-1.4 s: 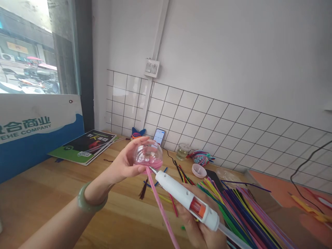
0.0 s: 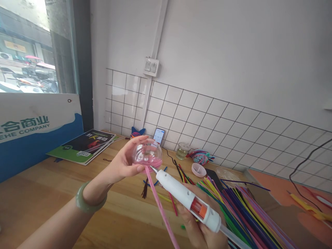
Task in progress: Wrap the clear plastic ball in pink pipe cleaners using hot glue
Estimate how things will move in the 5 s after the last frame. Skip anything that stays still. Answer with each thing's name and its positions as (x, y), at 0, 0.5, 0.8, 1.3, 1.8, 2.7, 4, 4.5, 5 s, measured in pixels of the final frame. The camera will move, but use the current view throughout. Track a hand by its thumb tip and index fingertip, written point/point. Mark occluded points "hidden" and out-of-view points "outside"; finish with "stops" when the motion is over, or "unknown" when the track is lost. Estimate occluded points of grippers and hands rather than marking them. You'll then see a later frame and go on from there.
clear plastic ball with pink wrapping and tassel: (147, 155) (148, 155) (148, 155) (143, 150) (147, 154) (156, 171) (160, 173) (159, 172) (157, 171)
white hot glue gun: (188, 200) (188, 201) (193, 198) (192, 171) (163, 210) stops
pink pipe cleaner: (161, 207) (161, 207) (160, 207) (157, 206) (164, 206) (167, 177) (174, 181) (173, 179) (171, 181)
left hand: (145, 168)/(148, 137) (146, 168)/(149, 137) (145, 167)/(148, 138) (138, 158)/(142, 133) (144, 161)/(148, 137) (159, 167)/(162, 156) (159, 160)/(168, 164) (157, 158)/(165, 163) (151, 159)/(166, 160)
right hand: (179, 208)/(180, 189) (180, 210)/(181, 189) (181, 205)/(184, 188) (198, 168)/(183, 184) (162, 191)/(169, 199) (173, 181)/(166, 178) (175, 179)/(170, 176) (174, 185)/(166, 171) (167, 192)/(167, 170)

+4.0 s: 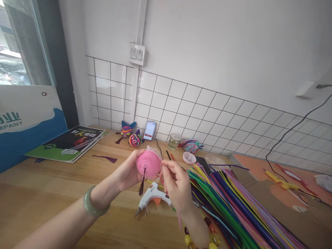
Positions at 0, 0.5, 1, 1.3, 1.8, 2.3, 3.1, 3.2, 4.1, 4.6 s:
clear plastic ball with pink wrapping and tassel: (149, 163) (148, 162) (145, 162) (147, 160) (164, 152) (163, 153) (159, 158) stops
pink pipe cleaner: (163, 169) (161, 167) (159, 170) (160, 172) (172, 192) (175, 194) (164, 201) (164, 202) (165, 199) (170, 184)
left hand: (147, 150)/(157, 154) (146, 149)/(154, 153) (139, 150)/(154, 150) (140, 148)/(155, 150) (144, 147)/(159, 144) (150, 154)/(158, 149) (155, 156)/(158, 160) (155, 156)/(157, 162) (157, 170)/(154, 150) (148, 172)/(159, 147)
right hand: (164, 167)/(159, 165) (162, 173)/(154, 161) (155, 180)/(154, 159) (154, 179)/(157, 158) (165, 163)/(169, 150) (167, 160)/(166, 155) (157, 167)/(164, 150) (158, 167)/(165, 150) (156, 172)/(167, 149) (159, 174)/(164, 154)

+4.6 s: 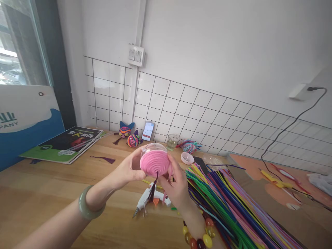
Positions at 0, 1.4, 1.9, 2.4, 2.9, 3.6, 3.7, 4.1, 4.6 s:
clear plastic ball with pink wrapping and tassel: (155, 159) (148, 162) (146, 161) (143, 160) (143, 161) (144, 161) (144, 162) stops
pink pipe cleaner: (168, 183) (154, 170) (153, 169) (151, 166) (150, 164) (152, 162) (152, 163) stops
left hand: (146, 171)/(157, 147) (152, 164)/(151, 144) (152, 164)/(146, 139) (152, 158)/(139, 137) (151, 155)/(139, 139) (148, 152)/(143, 142) (147, 152)/(144, 143) (146, 152)/(147, 145) (146, 151)/(148, 147)
right hand: (157, 174)/(162, 154) (157, 173)/(151, 163) (157, 173)/(150, 164) (153, 174)/(150, 159) (152, 175)/(149, 158) (159, 173)/(153, 165) (159, 173)/(153, 166) (161, 172)/(155, 167) (159, 175)/(150, 167)

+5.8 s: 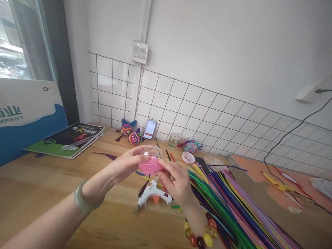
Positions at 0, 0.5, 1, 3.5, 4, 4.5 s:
pink pipe cleaner: (157, 160) (155, 164) (155, 164) (174, 165) (174, 165) (174, 158)
left hand: (152, 155)/(158, 150) (155, 159)/(155, 152) (154, 159)/(154, 149) (158, 168)/(152, 141) (157, 168)/(153, 139) (155, 156)/(149, 140)

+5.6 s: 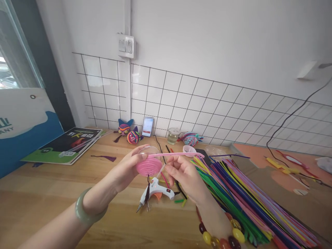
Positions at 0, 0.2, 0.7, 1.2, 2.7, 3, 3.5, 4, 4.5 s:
clear plastic ball with pink wrapping and tassel: (149, 161) (146, 158) (143, 156) (139, 151) (154, 166) (153, 166) (144, 156) (141, 155) (138, 149)
white hot glue gun: (155, 190) (155, 190) (151, 190) (173, 172) (157, 188) (157, 188) (155, 192) (155, 188) (177, 158)
pink pipe cleaner: (174, 154) (170, 145) (168, 145) (162, 137) (186, 162) (184, 162) (167, 148) (164, 142) (160, 136)
left hand: (148, 152)/(153, 148) (144, 147)/(152, 147) (143, 146)/(148, 142) (136, 141)/(142, 138) (154, 161)/(156, 151) (158, 163)/(156, 151) (146, 151)/(147, 142) (142, 147)/(147, 142) (138, 143)/(140, 137)
right hand: (165, 164)/(166, 165) (163, 175)/(163, 177) (156, 194)/(164, 195) (177, 178)/(175, 176) (165, 162)/(167, 169) (162, 164)/(164, 171) (159, 187)/(160, 186) (160, 193)/(166, 195) (179, 164)/(174, 170)

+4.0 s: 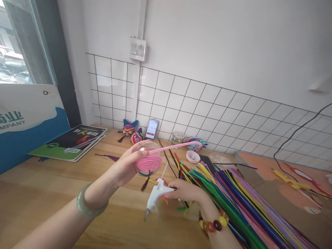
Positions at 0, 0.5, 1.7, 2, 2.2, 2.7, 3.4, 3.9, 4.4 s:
clear plastic ball with pink wrapping and tassel: (148, 158) (145, 151) (147, 153) (147, 153) (147, 153) (147, 153) (145, 151) (149, 155) (157, 166)
white hot glue gun: (158, 193) (185, 164) (184, 167) (184, 167) (184, 166) (185, 166) (168, 183) (161, 201) (161, 201)
pink pipe cleaner: (173, 147) (168, 140) (172, 142) (173, 142) (172, 143) (172, 143) (167, 139) (172, 146) (171, 168)
left hand: (150, 150)/(155, 144) (146, 145)/(147, 139) (152, 149)/(148, 138) (153, 150)/(149, 139) (153, 150)/(149, 138) (153, 150)/(149, 139) (150, 147)/(148, 138) (154, 151)/(150, 140) (162, 164)/(160, 151)
right hand: (164, 198)/(169, 201) (187, 170)/(181, 176) (180, 175)/(178, 168) (181, 175)/(178, 168) (181, 175)/(177, 167) (183, 174)/(178, 166) (171, 177)/(171, 189) (170, 176)/(169, 183) (181, 170)/(173, 168)

